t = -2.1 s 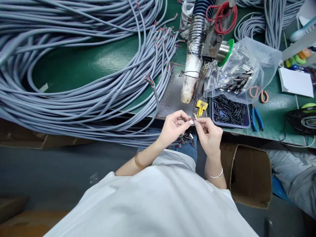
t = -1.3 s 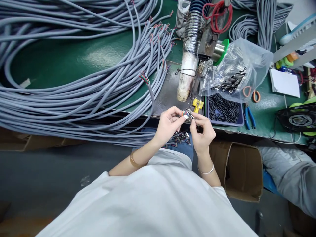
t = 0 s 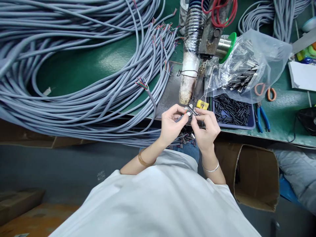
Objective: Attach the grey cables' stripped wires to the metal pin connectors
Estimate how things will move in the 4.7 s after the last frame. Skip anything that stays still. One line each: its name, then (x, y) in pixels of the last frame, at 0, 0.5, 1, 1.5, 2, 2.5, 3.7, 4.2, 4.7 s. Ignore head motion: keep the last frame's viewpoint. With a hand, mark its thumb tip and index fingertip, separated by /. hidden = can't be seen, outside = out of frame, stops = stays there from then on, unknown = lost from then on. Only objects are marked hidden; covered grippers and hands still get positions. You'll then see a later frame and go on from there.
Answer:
metal pin connector: (193, 110) (193, 113) (192, 119) (194, 125) (195, 128) (196, 122) (179, 127) (190, 118) (189, 116)
grey cable with stripped wires: (180, 118) (180, 121) (180, 125) (182, 129) (183, 130) (183, 131) (166, 134) (178, 127) (175, 128)
left hand: (190, 113)/(187, 115) (191, 116)/(188, 118) (189, 125)/(186, 120) (191, 131)/(189, 124) (193, 131)/(193, 128) (193, 131)/(196, 120) (165, 132)/(164, 130) (188, 124)/(182, 123) (183, 122)/(182, 120)
right hand: (194, 117)/(193, 121) (194, 122)/(194, 123) (197, 123)/(198, 125) (198, 125)/(197, 123) (196, 127)/(197, 130) (197, 126)/(197, 128) (193, 137)/(194, 139) (196, 126)/(195, 127) (195, 125)/(196, 127)

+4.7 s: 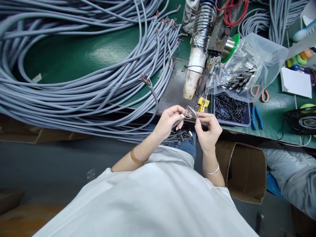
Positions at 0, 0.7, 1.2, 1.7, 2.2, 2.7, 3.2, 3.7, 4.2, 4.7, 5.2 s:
metal pin connector: (192, 111) (191, 112) (192, 113) (182, 131) (189, 120) (193, 110) (194, 105) (195, 104) (194, 105) (195, 105) (193, 108)
grey cable with stripped wires: (177, 122) (178, 123) (180, 122) (170, 137) (176, 128) (182, 116) (182, 112) (183, 112) (182, 113) stops
left hand: (186, 117)/(185, 115) (187, 116)/(183, 116) (188, 119)/(183, 119) (170, 137)/(168, 137) (182, 126)/(177, 125) (193, 114)/(185, 114) (195, 110)/(187, 110) (195, 109)/(188, 110) (193, 112)/(188, 112) (194, 111)/(189, 111) (193, 113)/(188, 115)
right hand: (197, 120)/(198, 123) (196, 121)/(198, 123) (197, 121)/(198, 124) (200, 135)/(206, 135) (191, 130)/(191, 131) (197, 119)/(197, 122) (198, 114)/(199, 118) (198, 112)/(199, 115) (198, 113)/(198, 115) (198, 112)/(198, 114) (198, 116)/(198, 117)

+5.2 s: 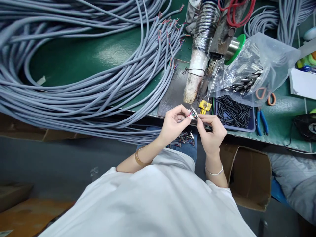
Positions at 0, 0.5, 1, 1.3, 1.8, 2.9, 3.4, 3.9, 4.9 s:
metal pin connector: (194, 113) (196, 114) (195, 109) (197, 108) (197, 108) (196, 110) (198, 116) (197, 130) (194, 120)
grey cable with stripped wires: (182, 119) (183, 119) (184, 116) (184, 116) (184, 117) (184, 118) (184, 120) (182, 131) (182, 124)
left hand: (194, 118)/(188, 119) (194, 118)/(188, 119) (194, 115)/(190, 116) (195, 115)/(190, 115) (195, 115)/(191, 117) (194, 116)/(190, 117) (196, 122)/(189, 122) (195, 131)/(189, 128) (193, 123)/(188, 122)
right hand: (199, 120)/(199, 122) (210, 123)/(211, 120) (200, 119)/(199, 121) (200, 118)/(199, 120) (200, 117)/(199, 119) (198, 117)/(198, 120) (205, 124)/(207, 125) (197, 132)/(201, 135) (204, 128)/(205, 126)

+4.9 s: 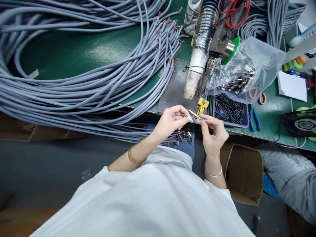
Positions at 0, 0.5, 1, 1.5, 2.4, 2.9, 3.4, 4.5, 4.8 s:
metal pin connector: (194, 115) (194, 106) (195, 105) (194, 106) (195, 105) (194, 105) (194, 107) (191, 123) (190, 125)
grey cable with stripped wires: (182, 119) (183, 114) (183, 113) (182, 112) (183, 112) (182, 112) (182, 113) (173, 132) (172, 134)
left hand: (193, 118)/(188, 118) (194, 112)/(189, 113) (192, 111)/(190, 111) (193, 109)/(191, 111) (194, 109)/(191, 111) (193, 109)/(190, 110) (191, 111)/(190, 112) (185, 132)/(186, 129) (183, 133)/(185, 131)
right hand: (203, 123)/(204, 121) (198, 117)/(198, 118) (199, 115)/(199, 115) (198, 114)/(198, 114) (198, 114)/(197, 113) (196, 114)/(196, 113) (196, 116)/(196, 117) (192, 134)/(192, 135) (189, 136)/(191, 134)

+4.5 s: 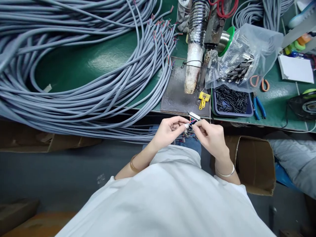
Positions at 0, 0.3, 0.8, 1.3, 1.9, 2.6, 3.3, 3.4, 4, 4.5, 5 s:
metal pin connector: (195, 117) (194, 119) (206, 131) (195, 119) (197, 111) (197, 111) (199, 119) (199, 119) (194, 112) (194, 104) (196, 99)
grey cable with stripped wires: (178, 128) (178, 129) (195, 137) (181, 125) (184, 122) (184, 123) (187, 127) (187, 127) (183, 120) (183, 112) (185, 107)
small black sleeve: hidden hidden hidden (237, 101) (205, 116) (199, 119) hidden hidden hidden hidden hidden
left hand: (189, 126)/(190, 124) (189, 128)/(190, 126) (199, 140)/(202, 139) (191, 123)/(189, 124) (196, 121)/(194, 119) (195, 122)/(193, 120) (197, 130)/(200, 129) (197, 129)/(199, 129) (192, 119)/(188, 120) (196, 109)/(188, 111) (197, 103)/(189, 105)
right hand: (196, 127)/(197, 128) (194, 129)/(196, 128) (230, 100)/(230, 102) (234, 99)/(234, 100) (208, 115)/(204, 118) (203, 118)/(200, 120) (201, 117)/(197, 114) (201, 117)/(196, 115) (218, 114)/(218, 106) (201, 111)/(203, 114) (201, 106)/(202, 108)

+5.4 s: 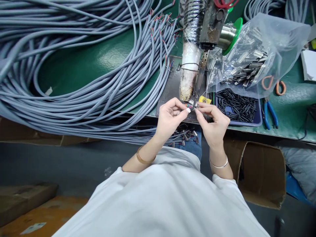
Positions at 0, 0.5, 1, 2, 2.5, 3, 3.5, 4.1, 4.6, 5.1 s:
metal pin connector: (193, 104) (193, 105) (191, 108) (192, 118) hidden hidden hidden hidden hidden hidden
grey cable with stripped wires: (179, 113) (179, 114) (179, 116) (179, 122) (179, 148) hidden hidden hidden hidden hidden
grey cable with stripped wires: hidden hidden hidden hidden hidden (183, 130) (174, 135) (176, 130) (179, 135) (179, 135)
thin solder wire: hidden hidden hidden hidden (210, 112) (227, 122) hidden hidden hidden hidden
left hand: (192, 110)/(184, 111) (192, 109)/(183, 112) (192, 112)/(183, 115) (189, 118)/(187, 120) (187, 153)/(188, 153) (190, 128)/(191, 128) (183, 136)/(190, 140) (187, 128)/(187, 128) (187, 130)/(189, 133) (186, 130)/(187, 132)
right hand: (197, 112)/(197, 113) (197, 111)/(196, 113) (197, 115)/(197, 117) (197, 119)/(196, 121) (221, 119)/(224, 123) (239, 169)/(223, 153) (187, 129)/(187, 129) (201, 126)/(198, 122) (192, 126)/(192, 125) (191, 125)/(192, 126)

